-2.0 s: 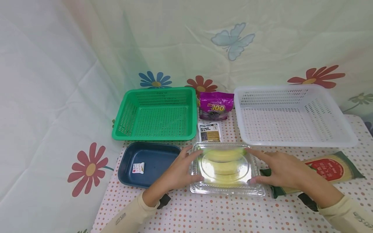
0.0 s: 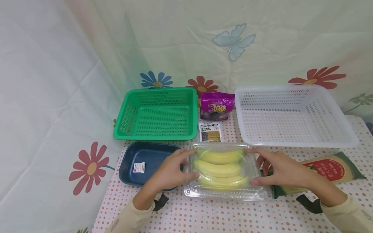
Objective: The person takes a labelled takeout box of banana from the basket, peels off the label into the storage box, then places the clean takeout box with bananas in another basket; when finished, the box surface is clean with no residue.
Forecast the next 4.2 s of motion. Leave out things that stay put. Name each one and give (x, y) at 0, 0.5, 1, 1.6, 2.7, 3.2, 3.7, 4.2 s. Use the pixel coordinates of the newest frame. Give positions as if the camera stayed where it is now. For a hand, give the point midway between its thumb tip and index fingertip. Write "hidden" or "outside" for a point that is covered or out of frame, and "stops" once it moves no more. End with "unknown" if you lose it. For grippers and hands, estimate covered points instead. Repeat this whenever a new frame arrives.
clear plastic takeout box of bananas: (223, 170) (216, 164) (199, 143) (170, 118) (162, 111) (159, 115) stops
left hand: (206, 161) (195, 154) (176, 136) (149, 112) (144, 107) (144, 110) (143, 112) unknown
right hand: (256, 166) (251, 159) (235, 133) (207, 107) (189, 102) (185, 108) (183, 111) (183, 111)

